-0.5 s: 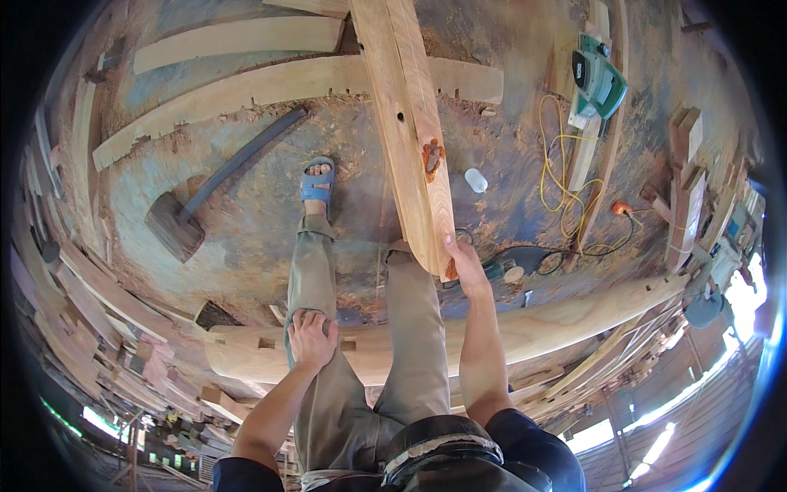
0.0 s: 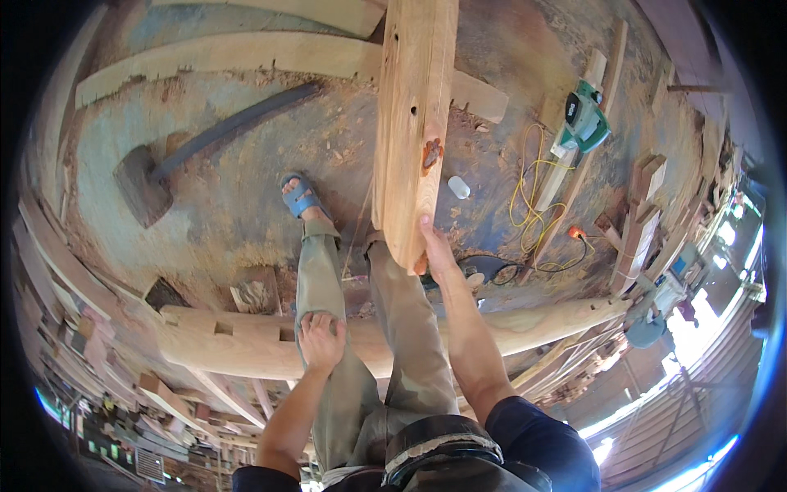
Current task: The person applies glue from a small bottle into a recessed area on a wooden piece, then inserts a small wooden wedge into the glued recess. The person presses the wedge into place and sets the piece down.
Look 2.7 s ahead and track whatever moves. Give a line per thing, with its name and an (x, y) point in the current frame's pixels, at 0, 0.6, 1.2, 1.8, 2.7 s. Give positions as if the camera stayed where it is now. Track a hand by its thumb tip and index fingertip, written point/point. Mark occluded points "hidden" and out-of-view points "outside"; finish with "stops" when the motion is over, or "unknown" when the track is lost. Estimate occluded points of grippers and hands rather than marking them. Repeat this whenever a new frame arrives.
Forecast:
curved wooden beam with a reddish knot: (419, 61) (308, 44) (315, 29) stops
left hand: (340, 324)/(333, 321) (323, 308)/(320, 307) (307, 254)/(313, 258) (410, 104)/(405, 117) (328, 110)/(333, 90)
right hand: (423, 216)/(411, 225) (244, 194)/(244, 204) (484, 155)/(482, 163) (575, 61)/(569, 69) outside

